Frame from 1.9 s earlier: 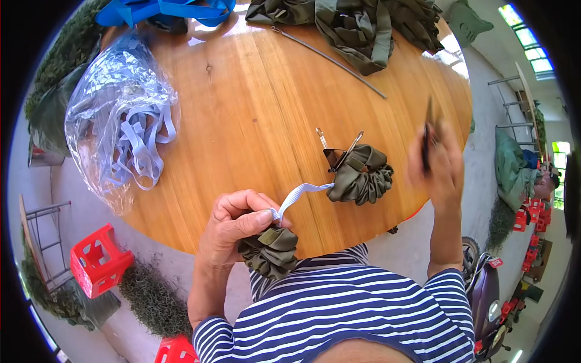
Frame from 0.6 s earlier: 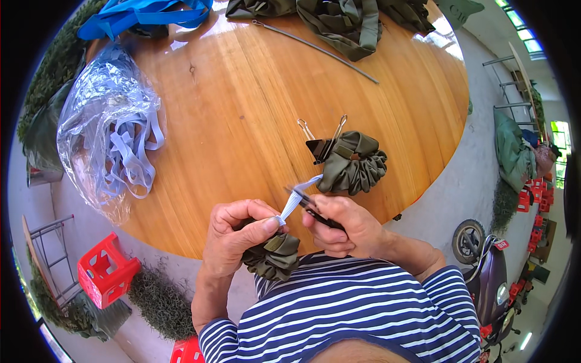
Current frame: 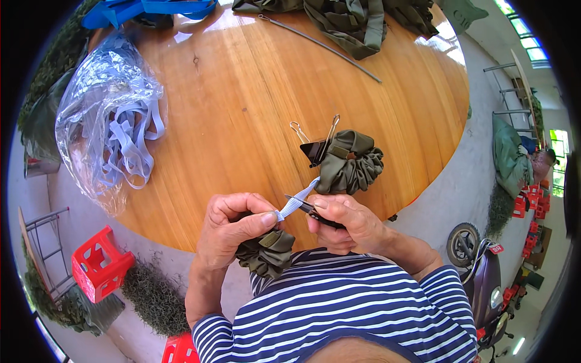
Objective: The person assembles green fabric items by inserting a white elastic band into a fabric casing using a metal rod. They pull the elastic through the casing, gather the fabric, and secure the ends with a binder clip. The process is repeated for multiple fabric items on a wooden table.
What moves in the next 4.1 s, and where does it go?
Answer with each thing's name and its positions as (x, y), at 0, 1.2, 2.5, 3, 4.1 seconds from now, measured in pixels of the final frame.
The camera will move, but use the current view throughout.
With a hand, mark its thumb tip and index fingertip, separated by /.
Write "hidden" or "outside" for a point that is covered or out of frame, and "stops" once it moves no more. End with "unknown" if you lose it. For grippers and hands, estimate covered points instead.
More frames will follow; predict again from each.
black thread snips: (314, 212) (309, 212) (308, 211) (364, 107) (344, 112)
olive green scrunchie: (266, 253) (281, 239) (282, 239) (278, 238) (301, 258)
left hand: (271, 215)/(273, 219) (286, 217)/(290, 207) (286, 215)/(290, 207) (278, 214)/(282, 205) (287, 220)/(286, 214)
right hand: (321, 198)/(315, 230) (313, 196)/(309, 229) (312, 197)/(311, 227) (370, 95)/(384, 81) (304, 215)/(299, 219)

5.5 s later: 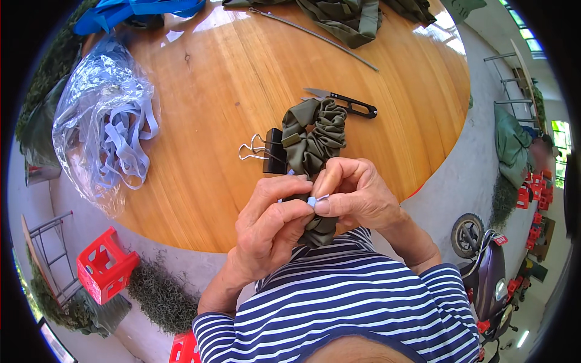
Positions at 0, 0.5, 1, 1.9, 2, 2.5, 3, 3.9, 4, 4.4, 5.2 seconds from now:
olive green scrunchie: (317, 227) (321, 218) (318, 212) (451, 181) (451, 175) hidden hidden hidden hidden hidden hidden
olive green scrunchie: (313, 133) (313, 133) (313, 133) (313, 133) (313, 133) (313, 133) (308, 155) (316, 194) (314, 198) (313, 219) (301, 218)
black binder clip: (273, 151) (273, 151) (273, 151) (273, 151) (273, 151) (273, 151) (265, 157) (291, 144) (290, 152) (305, 168) (276, 86)
left hand: (310, 213)/(309, 205) (312, 198)/(310, 191) (308, 188)/(312, 176) (362, 231)/(364, 230) (361, 240)/(361, 238) (270, 220)/(276, 213) (278, 198)/(302, 180) (290, 181)/(293, 170) (290, 183)/(294, 173) (301, 204)/(302, 198) (282, 198)/(279, 201)
right hand: (319, 204)/(322, 195) (323, 183)/(329, 181) (319, 185)/(328, 182) (468, 194)/(472, 196) (466, 178)/(467, 180) (358, 136)/(353, 111) (278, 150)/(272, 134) (318, 133)/(312, 124) (327, 134)/(312, 110) (314, 94)/(279, 146) (299, 126)/(304, 96)

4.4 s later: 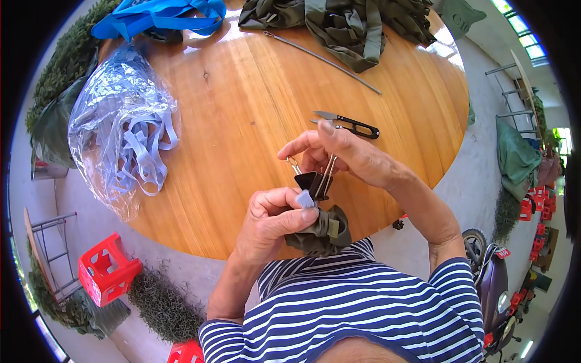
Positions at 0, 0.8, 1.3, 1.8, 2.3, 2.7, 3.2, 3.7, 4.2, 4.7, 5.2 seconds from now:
olive green scrunchie: (320, 231) (310, 229) (309, 218) (318, 223) (324, 222) (329, 227) (321, 227) (336, 217) (344, 220) (330, 213) (318, 230)
black binder clip: (314, 184) (288, 109) stops
left hand: (310, 217)/(310, 211) (293, 211)/(290, 213) (301, 207)/(300, 205) (309, 202)/(309, 200) (295, 190)/(294, 174) (312, 200)/(309, 175) (304, 194)/(301, 190) (312, 208)/(314, 203) (314, 224)/(327, 213) (321, 207)/(317, 193) (302, 205)/(304, 201)
right hand: (323, 118)/(290, 164) (310, 147)/(314, 120) (299, 184)/(300, 183) (302, 180)/(300, 179) (313, 175)/(300, 182) (309, 191)/(303, 203) (312, 185)/(302, 197) (319, 185)/(309, 186) (321, 200)/(329, 189) (329, 180)/(337, 180) (324, 202)/(333, 199)

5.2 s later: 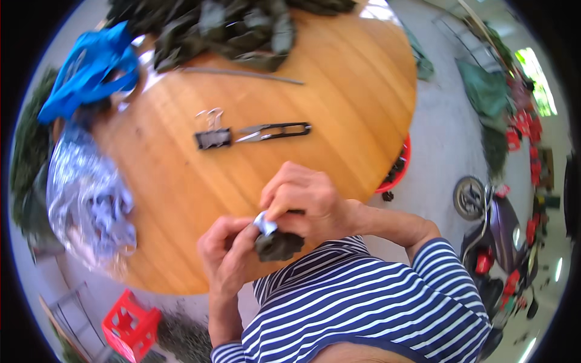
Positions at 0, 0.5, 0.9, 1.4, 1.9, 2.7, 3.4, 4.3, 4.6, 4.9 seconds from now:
olive green scrunchie: (279, 244) (319, 210) (422, 134) hidden hidden hidden hidden hidden hidden hidden
olive green fabric casing: hidden hidden hidden (159, 40) (127, 81) (152, 161) stops
long white elastic band: hidden hidden hidden hidden hidden (130, 224) (187, 226) (219, 232) (242, 229) (202, 209)
left hand: (251, 227)/(254, 223) (265, 231)/(266, 227) (315, 226)/(315, 218) (239, 219)/(234, 216) (151, 218)/(165, 213) (155, 255)/(146, 245) (116, 208)/(111, 200) (181, 220)/(179, 215) (238, 230)/(243, 234) (174, 231)/(178, 236)
right hand: (271, 217)/(276, 214) (339, 207)/(348, 202) (437, 129)/(438, 130) (344, 37)/(340, 34) (147, 111)/(149, 97) (143, 216)/(138, 211) (293, 228)/(325, 210) (277, 203)/(294, 204) (238, 214)/(253, 214) (271, 168)/(279, 173)

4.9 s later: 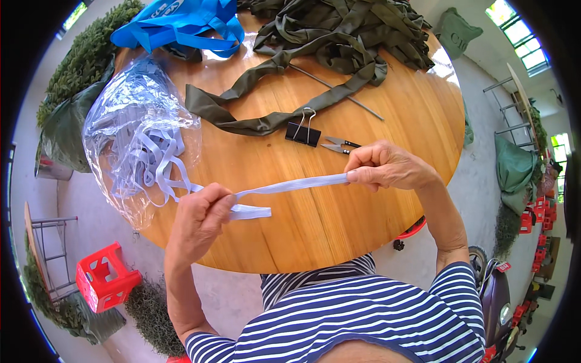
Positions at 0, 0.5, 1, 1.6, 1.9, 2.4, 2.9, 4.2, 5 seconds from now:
black binder clip: (302, 133) (302, 133) (302, 133) (304, 156) (314, 159) (325, 143) (336, 139) (424, 99) (424, 99)
olive green fabric casing: (250, 126) (250, 126) (250, 126) (250, 126) (250, 126) (250, 126) (250, 126) (250, 126) (267, 115)
long white elastic band: (272, 189) (250, 169) (257, 151) (251, 145) (254, 142) (251, 146) (249, 148) (353, 174) (378, 156)
left hand: (231, 199)/(231, 206) (321, 202)/(313, 173) (284, 168)/(287, 181) (287, 147)/(293, 151) (294, 151)/(300, 153) (297, 159)/(299, 163) (301, 170)/(302, 174) (295, 196)/(290, 199) (286, 111)/(281, 105)
right hand: (350, 176)/(350, 184) (313, 206)/(314, 206) (326, 127)/(335, 139) (310, 119)/(312, 129) (312, 122)/(319, 136) (334, 88)/(326, 116) (343, 89)/(332, 101) (418, 154)/(419, 154) (365, 98)/(365, 101)

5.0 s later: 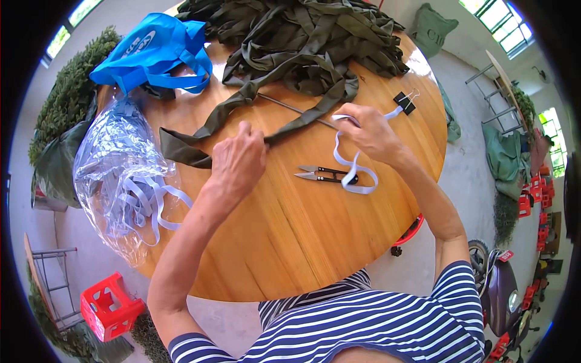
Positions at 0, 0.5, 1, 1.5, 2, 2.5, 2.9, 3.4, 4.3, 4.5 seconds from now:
thin metal rod: (302, 113) (302, 113) (243, 216) (259, 238) (263, 240) (268, 246) (262, 244) (257, 254) (257, 249) (258, 250)
olive green fabric casing: (241, 150) (207, 124) stops
long white elastic band: (356, 177) (385, 198) (354, 237) (319, 246) (322, 247) (327, 256) (328, 259) (324, 252) (340, 261) (341, 261)
left hand: (260, 143)/(255, 137) (265, 140)/(259, 147) (238, 163)/(256, 155) (260, 192)/(274, 182) (273, 200)/(275, 190) (281, 204)/(282, 199) (270, 192)/(277, 199) (268, 198)/(269, 208) (269, 191)/(278, 200) (275, 194)/(278, 199)
right hand: (337, 120)/(339, 122) (351, 148)/(355, 144) (312, 178)/(321, 183) (294, 181)/(288, 179) (292, 185)/(290, 187) (290, 186)/(285, 184) (284, 196)/(280, 194) (307, 185)/(311, 186) (288, 195)/(290, 197) (290, 197)/(295, 200)

